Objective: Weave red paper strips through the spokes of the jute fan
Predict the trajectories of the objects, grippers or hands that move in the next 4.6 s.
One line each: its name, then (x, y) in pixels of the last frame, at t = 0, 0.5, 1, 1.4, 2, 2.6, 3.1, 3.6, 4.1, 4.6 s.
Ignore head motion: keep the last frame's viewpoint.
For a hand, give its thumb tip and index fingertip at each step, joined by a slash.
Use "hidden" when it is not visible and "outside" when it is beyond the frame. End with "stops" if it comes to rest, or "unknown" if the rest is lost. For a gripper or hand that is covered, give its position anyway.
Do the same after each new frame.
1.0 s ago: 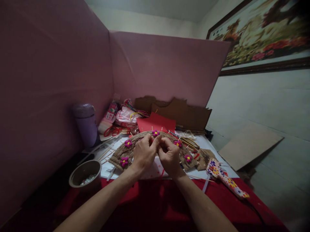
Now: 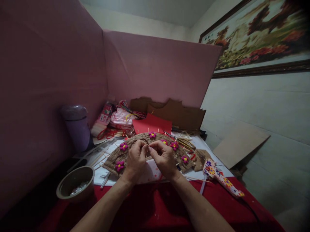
red paper cord: (160, 177) (159, 177) (159, 177) (160, 176) (159, 178) (162, 155) (160, 151) (156, 152) (152, 150) (147, 153)
left hand: (147, 146)/(148, 150) (143, 140)/(146, 142) (151, 144)/(149, 144) (149, 143)/(147, 147) (148, 144)/(149, 145) (168, 165)/(167, 154) (164, 154)/(159, 158) (156, 148)/(161, 159) (151, 145)/(153, 149) (147, 142)/(149, 142)
right hand: (149, 148)/(148, 150) (151, 145)/(150, 149) (150, 147)/(149, 149) (149, 148)/(148, 150) (148, 148)/(149, 150) (163, 137)/(164, 141) (167, 133)/(169, 136) (167, 134)/(168, 135) (168, 134)/(169, 135) (162, 136)/(162, 136)

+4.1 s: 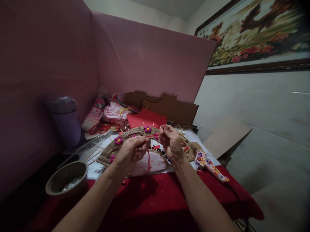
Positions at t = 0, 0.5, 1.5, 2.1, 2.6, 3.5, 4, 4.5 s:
red paper cord: (148, 143) (142, 147) (140, 148) (146, 151) (142, 148) (141, 148) (139, 149) (137, 151)
left hand: (147, 138)/(148, 142) (142, 135)/(144, 135) (137, 132)/(137, 130) (134, 131)/(134, 130) (143, 137)/(146, 141) (140, 134)/(145, 132) (140, 135)/(141, 136) (140, 134)/(140, 135)
right hand: (163, 128)/(164, 129) (157, 129)/(157, 130) (145, 149)/(144, 152) (176, 178)/(177, 187) (144, 148)/(143, 134) (146, 147)/(148, 154) (142, 148)/(144, 155) (135, 152)/(141, 159)

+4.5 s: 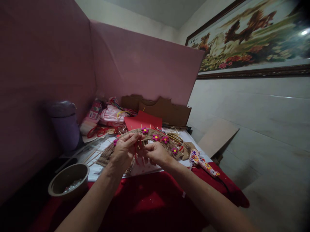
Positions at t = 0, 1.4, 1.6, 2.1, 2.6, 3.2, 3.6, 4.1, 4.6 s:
red paper cord: (137, 151) (144, 148) (147, 146) (149, 147) (148, 147) (151, 147) (153, 140) (144, 156) (147, 142)
left hand: (139, 135)/(140, 136) (148, 147)/(144, 143) (150, 147)/(145, 141) (153, 147)/(151, 151) (151, 145)/(147, 151) (155, 148)/(154, 150) (152, 144)/(151, 148) (152, 144)/(152, 144) (143, 136)/(144, 135)
right hand: (135, 152)/(140, 159) (147, 142)/(145, 143) (148, 139)/(151, 145) (150, 138)/(154, 148) (151, 145)/(149, 148) (151, 141)/(154, 149) (161, 132)/(160, 141) (161, 147)/(156, 138) (146, 132)/(143, 139)

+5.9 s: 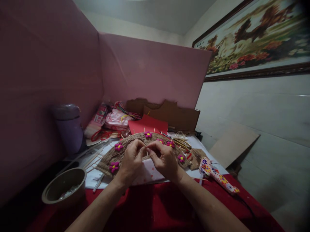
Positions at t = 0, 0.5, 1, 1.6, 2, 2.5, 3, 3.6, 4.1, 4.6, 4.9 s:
red paper cord: (146, 148) (147, 146) (147, 148) (147, 148) (148, 145) (151, 144) (152, 142) (151, 138) (148, 145) (148, 148) (149, 146)
left hand: (145, 147)/(145, 151) (145, 145)/(146, 147) (146, 146)/(145, 153) (145, 148)/(146, 150) (141, 143)/(142, 146) (142, 146)/(143, 149) (142, 144)/(143, 147) (139, 142)/(140, 144) (145, 145)/(148, 147) (148, 145)/(148, 149) (144, 146)/(148, 146)
right hand: (149, 149)/(146, 150) (150, 149)/(148, 151) (149, 150)/(146, 151) (150, 149)/(148, 152) (155, 140)/(152, 146) (176, 127)/(165, 134) (164, 135)/(167, 130) (166, 132)/(170, 128) (153, 144)/(146, 138) (150, 147)/(148, 151) (150, 146)/(149, 149)

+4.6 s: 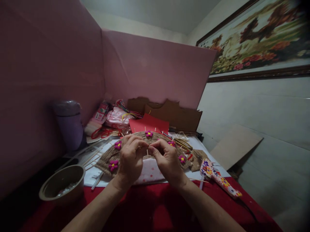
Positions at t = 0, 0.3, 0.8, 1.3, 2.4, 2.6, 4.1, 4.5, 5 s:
left hand: (148, 145)/(149, 148) (145, 145)/(148, 145) (146, 143)/(145, 156) (147, 145)/(147, 150) (147, 146)/(147, 151) (149, 146)/(150, 149) (152, 146)/(149, 150) stops

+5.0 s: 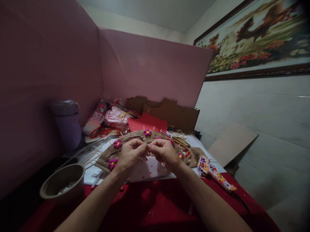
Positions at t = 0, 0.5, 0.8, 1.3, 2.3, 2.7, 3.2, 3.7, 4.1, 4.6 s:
left hand: (150, 144)/(146, 149) (151, 145)/(148, 149) (152, 145)/(148, 149) (150, 144)/(147, 149) (145, 141)/(142, 153) (143, 148)/(144, 152) (149, 142)/(145, 151) (148, 144)/(144, 153) (150, 144)/(144, 153) (149, 145)/(145, 155)
right hand: (147, 145)/(151, 150) (148, 144)/(152, 150) (147, 144)/(153, 150) (147, 144)/(152, 151) (150, 141)/(154, 146) (152, 139)/(155, 144) (149, 142)/(151, 147) (148, 145)/(148, 149) stops

